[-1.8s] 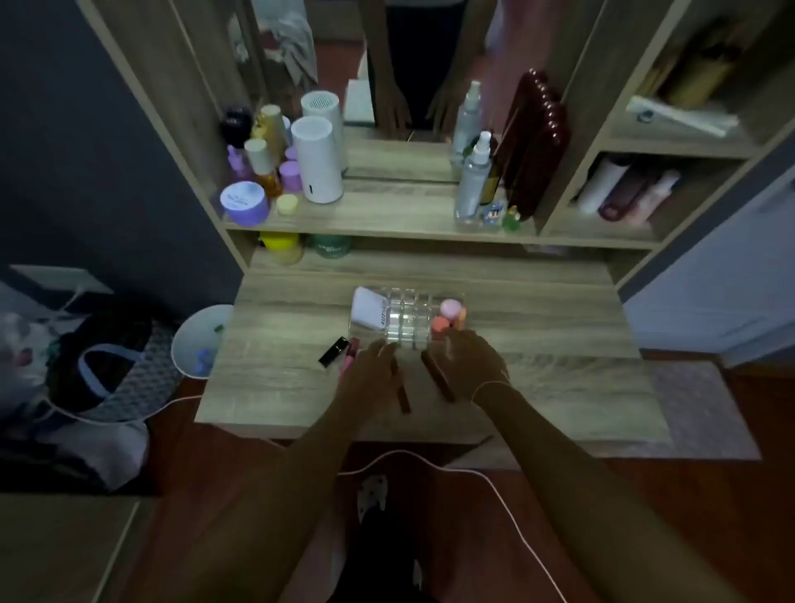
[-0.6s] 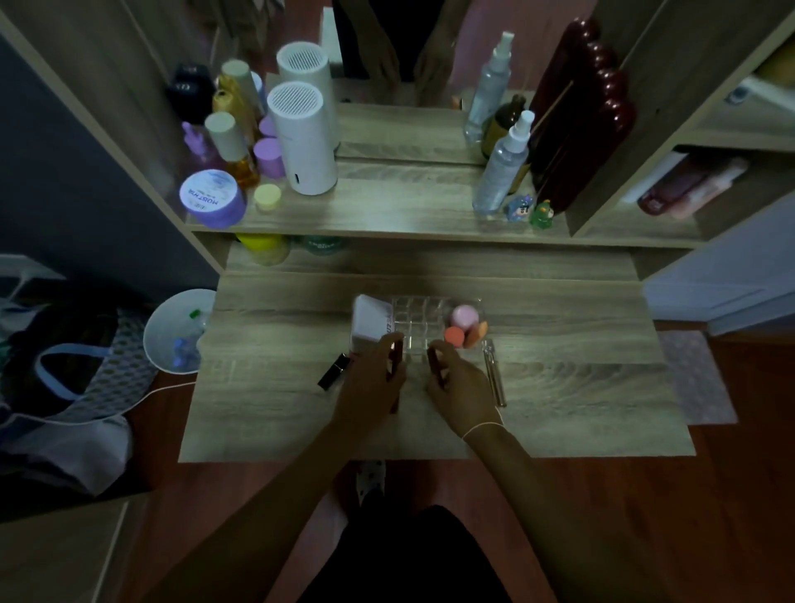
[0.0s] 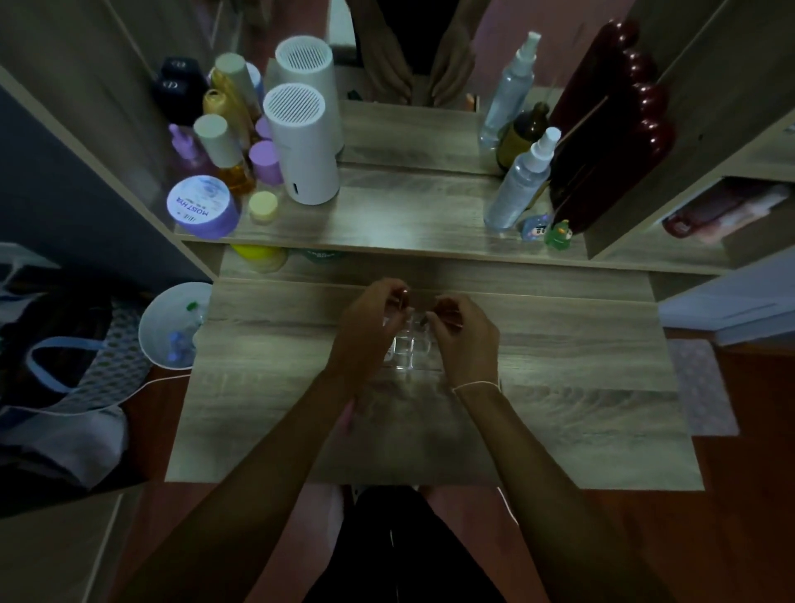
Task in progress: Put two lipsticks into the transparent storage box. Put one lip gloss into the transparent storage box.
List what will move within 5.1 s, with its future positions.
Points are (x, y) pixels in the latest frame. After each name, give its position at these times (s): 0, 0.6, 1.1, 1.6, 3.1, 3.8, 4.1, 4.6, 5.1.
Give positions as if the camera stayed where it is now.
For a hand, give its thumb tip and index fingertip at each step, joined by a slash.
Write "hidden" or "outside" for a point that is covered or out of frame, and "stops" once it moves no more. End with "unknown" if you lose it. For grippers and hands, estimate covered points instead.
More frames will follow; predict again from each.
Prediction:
slim reddish-brown lipstick: (401, 302) (406, 310) (404, 315) stops
pink lip gloss: hidden hidden hidden hidden (386, 402) (428, 361) (406, 333) stops
lip gloss with clear cap: hidden hidden hidden hidden (515, 379) (538, 349) (492, 308) (461, 307) (450, 316)
left hand: (407, 309)/(408, 293) (408, 317)/(412, 303) (404, 325)/(409, 306) (411, 329)/(408, 299) (388, 422)/(385, 389) (436, 371)/(435, 354) (415, 339)/(413, 325) (407, 336)/(407, 327) (405, 340)/(402, 332)
right hand: (430, 318)/(436, 304) (424, 325)/(426, 308) (426, 330)/(428, 311) (428, 331)/(434, 305) (501, 393)/(518, 358) (533, 336)/(554, 308) (485, 301)/(508, 270) (450, 321)/(455, 302) (450, 330)/(444, 312)

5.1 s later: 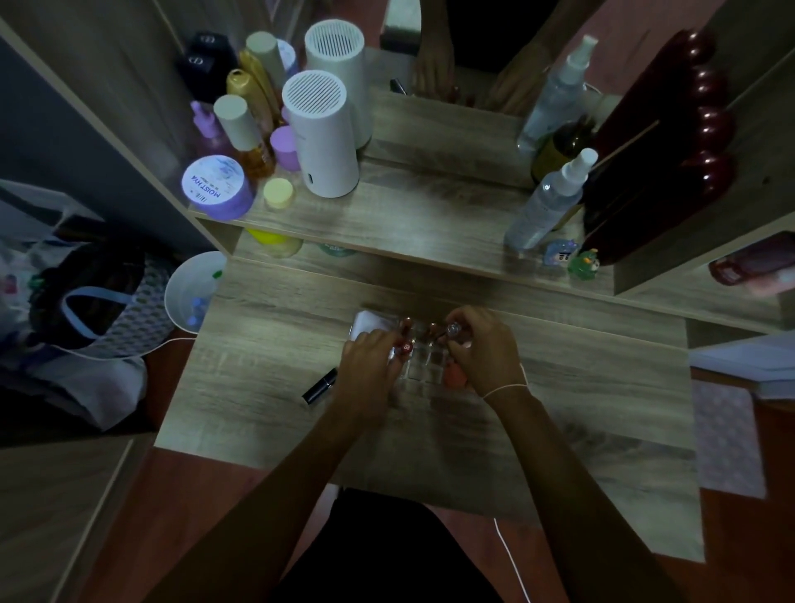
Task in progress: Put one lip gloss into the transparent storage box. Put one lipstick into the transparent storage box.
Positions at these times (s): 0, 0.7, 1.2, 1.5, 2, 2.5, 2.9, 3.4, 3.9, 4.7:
black lipstick: (320, 387) (320, 387) (320, 387) (320, 387) (319, 385) (359, 406) (432, 378) (432, 354) (427, 352) (426, 346)
left hand: (402, 349)/(401, 340) (401, 351)/(395, 343) (290, 378)/(286, 357) (273, 399)/(254, 374) (267, 409)/(252, 380) (277, 406)/(260, 377) (361, 426)/(367, 387) (383, 427)/(385, 385) stops
right hand: (450, 347)/(447, 327) (445, 344)/(445, 326) (405, 349)/(409, 325) (328, 401)/(318, 375) (320, 399)/(310, 379) (351, 418)/(349, 396) (422, 391)/(425, 374) (427, 372)/(426, 353) (425, 367)/(420, 345) (418, 383)/(420, 350)

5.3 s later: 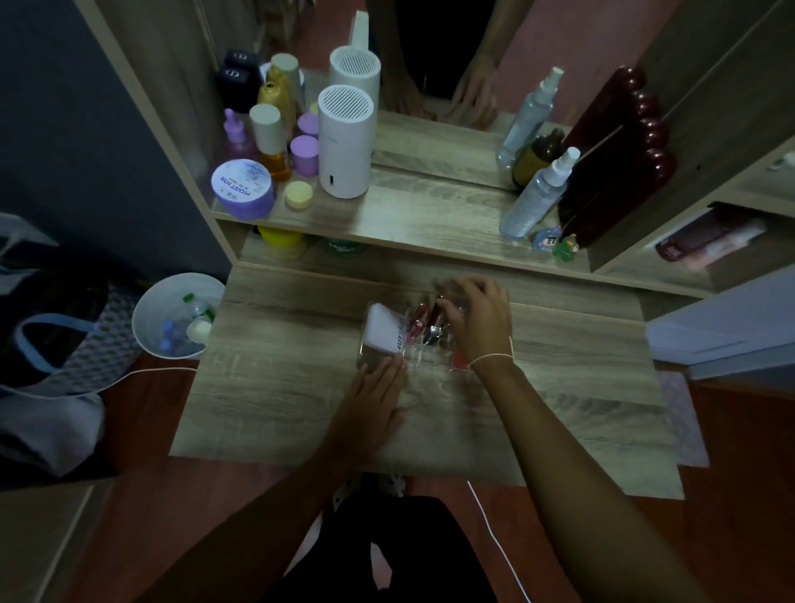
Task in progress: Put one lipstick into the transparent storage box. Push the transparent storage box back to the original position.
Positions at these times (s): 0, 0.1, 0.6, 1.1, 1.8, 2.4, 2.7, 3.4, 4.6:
transparent storage box: (429, 342) (429, 342) (429, 342) (429, 342) (429, 342) (429, 342) (454, 340) (535, 342) (557, 329)
slim reddish-brown lipstick: (422, 310) (422, 310) (422, 310) (422, 310) (422, 310) (422, 310) (442, 313) (525, 318) (556, 305)
slim brown lipstick: (437, 310) (437, 310) (437, 310) (437, 310) (437, 310) (437, 310) (464, 317) (544, 321) (565, 309)
pink lip gloss: (417, 327) (417, 327) (417, 327) (417, 327) (417, 327) (417, 327) (438, 329) (522, 334) (552, 319)
lip gloss with clear cap: (455, 312) (453, 312) (454, 317) (454, 317) (453, 318) (453, 318) (474, 318) (552, 325) (578, 310)
black lipstick: (434, 333) (434, 333) (434, 333) (434, 333) (434, 333) (434, 333) (454, 334) (533, 338) (558, 325)
left hand: (404, 409)/(399, 371) (402, 411)/(400, 370) (404, 412)/(401, 369) (404, 412)/(400, 371) (364, 374)/(344, 334) (379, 379)/(361, 337) (404, 379)/(382, 336) (488, 385)/(467, 342) (516, 366)/(493, 329)
right hand: (442, 304)/(453, 284) (439, 306)/(445, 288) (442, 316)/(448, 310) (437, 318)/(446, 304) (472, 385)/(504, 360) (460, 394)/(495, 367) (481, 393)/(515, 367) (567, 393)/(588, 371) (592, 389)/(620, 361)

